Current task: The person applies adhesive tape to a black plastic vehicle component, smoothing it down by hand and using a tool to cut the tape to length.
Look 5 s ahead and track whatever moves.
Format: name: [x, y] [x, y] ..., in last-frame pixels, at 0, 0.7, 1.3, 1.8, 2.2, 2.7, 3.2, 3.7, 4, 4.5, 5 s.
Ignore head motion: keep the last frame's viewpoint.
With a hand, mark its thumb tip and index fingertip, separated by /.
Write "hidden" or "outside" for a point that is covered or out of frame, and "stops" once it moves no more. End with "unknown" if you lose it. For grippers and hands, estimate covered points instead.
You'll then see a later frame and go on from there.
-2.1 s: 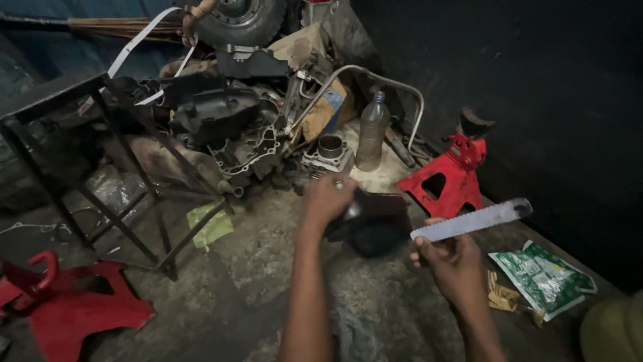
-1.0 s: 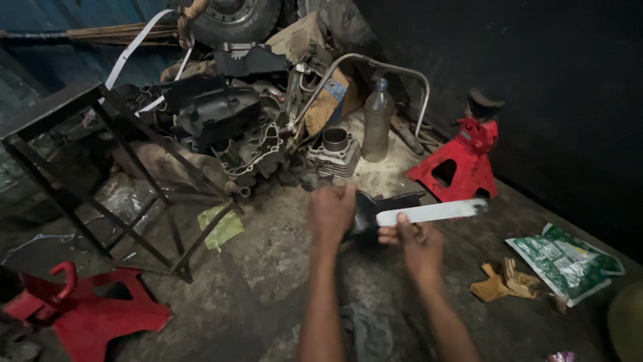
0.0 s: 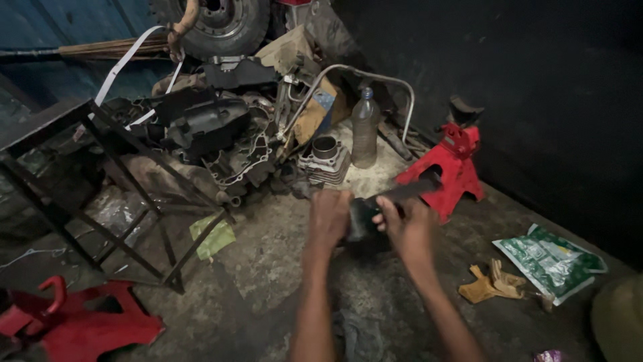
black plastic vehicle cover: [362, 219] [367, 225] [364, 225] [360, 226] [362, 226] [365, 228] [370, 225] [372, 245] [371, 235] [371, 236] [380, 234]
silver hacksaw blade: [404, 192] [406, 223] [418, 201] [413, 283] [402, 292] [389, 302] [439, 223] [405, 222] [397, 216] [404, 209] [410, 226]
grey cloth rag: [360, 335] [360, 335] [360, 335] [360, 335] [338, 336] [352, 320] [356, 292] stops
left hand: [346, 197]/[348, 199] [350, 191]/[351, 200] [351, 187]/[349, 199] [303, 200]/[303, 208] [301, 209]/[305, 218] [308, 210]/[309, 223] [321, 205]/[322, 214] [315, 250]/[318, 251] [310, 244]/[318, 246] [314, 244]/[319, 248] [322, 249]/[328, 254]
right hand: [381, 198]/[386, 210] [388, 217]/[391, 210] [385, 202]/[377, 209] [399, 297]/[395, 307] [337, 344]/[335, 328] [361, 312]/[369, 309] [410, 219]/[412, 220] [384, 227]/[389, 237] [379, 224]/[382, 227] [385, 215]/[386, 218] [389, 221]/[390, 226]

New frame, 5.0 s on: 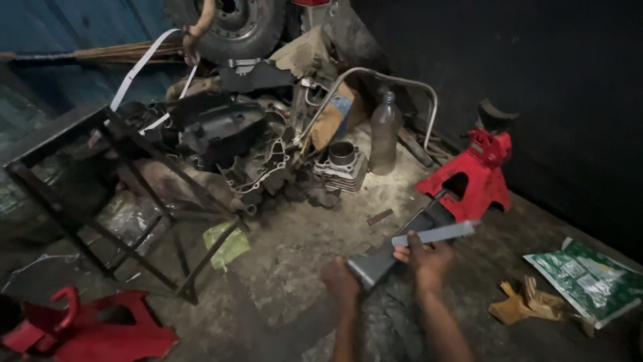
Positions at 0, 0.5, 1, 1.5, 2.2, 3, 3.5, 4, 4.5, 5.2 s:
black plastic vehicle cover: [400, 241] [405, 226] [409, 224] [409, 226] [415, 227] [415, 230] [413, 232] [412, 236] [415, 235] [415, 245]
silver hacksaw blade: [435, 234] [417, 237] [414, 247] [414, 258] [419, 257] [423, 253] [439, 237] [445, 234] [450, 235] [477, 221]
left hand: [339, 257]/[344, 262] [349, 256]/[358, 264] [351, 258]/[360, 267] [352, 259]/[359, 267] [353, 258]/[360, 269] [350, 260]/[358, 268] [353, 263]/[359, 270] [354, 262]/[358, 273] [357, 264]/[362, 272] [362, 264]/[364, 275]
right hand: [413, 230]/[413, 235] [394, 241]/[395, 250] [387, 247]/[397, 255] [387, 251]/[390, 261] [391, 250]/[392, 257] [398, 250]/[399, 256] [413, 237]/[412, 243] [421, 236]/[420, 240] [428, 232]/[429, 239] [443, 224]/[448, 230]

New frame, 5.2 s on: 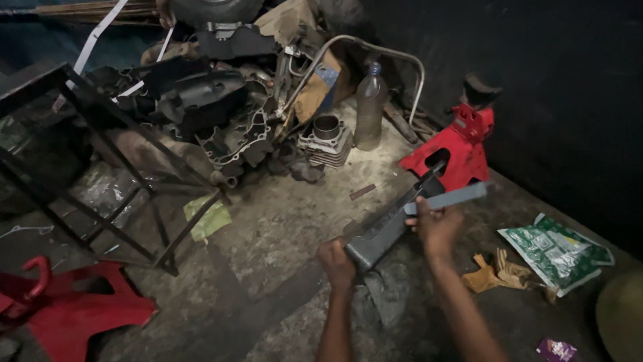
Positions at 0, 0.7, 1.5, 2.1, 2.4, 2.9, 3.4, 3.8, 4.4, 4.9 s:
black plastic vehicle cover: [390, 223] [395, 216] [376, 205] [384, 195] [392, 196] [389, 199] [389, 199] [389, 199] [391, 197] [374, 215]
silver hacksaw blade: [449, 199] [391, 239] [446, 248] [430, 224] [418, 222] [397, 242] [405, 257] [413, 271] [445, 236] [400, 180]
left hand: [337, 242]/[339, 253] [329, 239]/[337, 244] [359, 219]/[364, 230] [358, 222]/[368, 232] [369, 225]/[366, 234] [410, 228]/[385, 214] [394, 227]/[367, 215] [427, 218]/[396, 198] [372, 201]/[368, 189] [365, 207]/[362, 214]
right hand: [417, 202]/[421, 208] [372, 246]/[377, 250] [422, 248]/[424, 245] [400, 222]/[405, 222] [392, 224]/[398, 226] [374, 249]/[381, 250] [384, 260]/[390, 260] [395, 277]/[395, 277] [426, 233]/[420, 238] [387, 192]/[391, 189]

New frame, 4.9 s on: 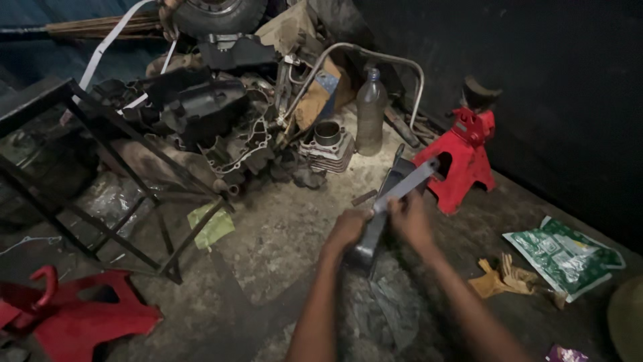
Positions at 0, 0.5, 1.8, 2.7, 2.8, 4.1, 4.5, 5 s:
black plastic vehicle cover: [380, 219] [377, 200] [359, 205] [348, 211] [347, 209] [346, 229] stops
silver hacksaw blade: [406, 185] [396, 201] [412, 239] [379, 267] [374, 268] [444, 264] [402, 253] [401, 255]
left hand: [371, 211]/[368, 218] [365, 207]/[376, 214] [337, 208]/[333, 218] [333, 234]/[322, 238] [331, 236]/[325, 239] [320, 238]/[318, 244] [324, 237]/[321, 246] [325, 235]/[319, 243]
right hand: [392, 197]/[397, 194] [382, 217]/[384, 220] [395, 246]/[399, 251] [370, 258]/[364, 251] [363, 258]/[360, 248] [421, 263]/[420, 265] [393, 253]/[391, 256] [390, 251]/[391, 256]

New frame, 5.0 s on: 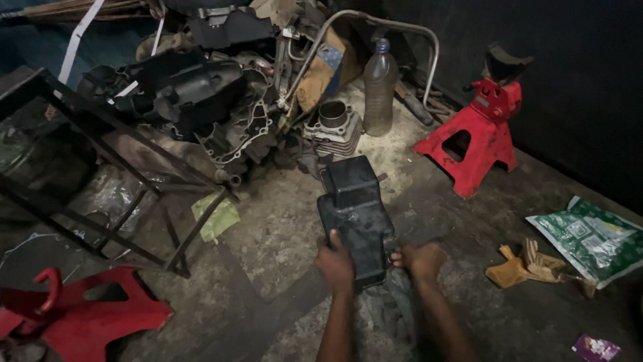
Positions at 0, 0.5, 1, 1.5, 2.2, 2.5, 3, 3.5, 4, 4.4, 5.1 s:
black plastic vehicle cover: [356, 221] [357, 221] [358, 222] [358, 224] [355, 221] [355, 222] [355, 224] [359, 215] [384, 208] [382, 218] [373, 222]
silver hacksaw blade: [417, 247] [415, 248] [418, 233] [423, 236] [428, 241] [408, 269] [419, 266] [461, 295] stops
grey cloth rag: [389, 308] [389, 308] [389, 308] [389, 308] [389, 308] [389, 308] [389, 308] [402, 311] [423, 271] [419, 230] [404, 225]
left hand: [333, 230]/[328, 237] [334, 232]/[330, 240] [334, 231]/[327, 238] [335, 233]/[327, 239] [334, 232]/[325, 239] [334, 232]/[327, 238] [334, 234]/[327, 241] [343, 217]/[323, 234] [375, 211]/[362, 217] [369, 210]/[361, 219] [365, 212]/[366, 217]
right hand: [405, 243]/[405, 248] [402, 243]/[401, 254] [402, 240]/[404, 249] [404, 239]/[406, 253] [414, 243]/[414, 247] [403, 260]/[398, 251] [408, 256]/[409, 256] [420, 279]/[425, 281] [433, 190]/[429, 182] [382, 194]/[394, 168] [376, 190]/[381, 169]

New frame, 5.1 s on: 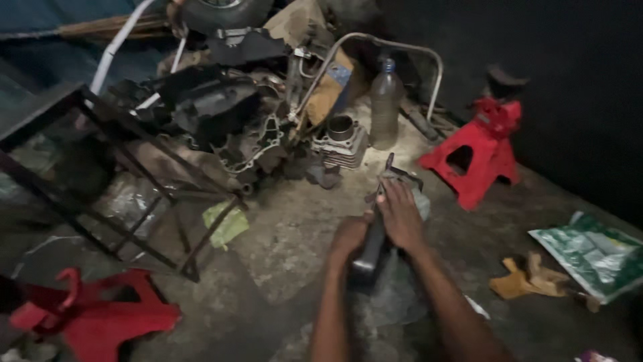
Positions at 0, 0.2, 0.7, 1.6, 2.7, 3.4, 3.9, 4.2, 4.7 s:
black plastic vehicle cover: [377, 229] [382, 215] [377, 223] [369, 202] [373, 199] [366, 193] [370, 186] [378, 198] [368, 202]
grey cloth rag: [402, 226] [393, 225] [382, 204] [391, 239] [395, 249] [384, 228] [396, 228] [394, 247] [397, 245]
left hand: [370, 220]/[370, 225] [375, 218]/[376, 220] [362, 212]/[374, 213] [361, 192]/[367, 203] [364, 193]/[367, 200] [364, 190]/[365, 194] [368, 192]/[370, 200] [367, 194]/[368, 199] [363, 202]/[365, 210]
right hand: [379, 198]/[384, 178] [379, 233]/[379, 211] [373, 215]/[371, 197] [368, 264]/[371, 239] [382, 268]/[384, 246] [377, 240]/[392, 211] [399, 213]/[397, 208] [385, 272]/[395, 250] [387, 265]/[400, 240]

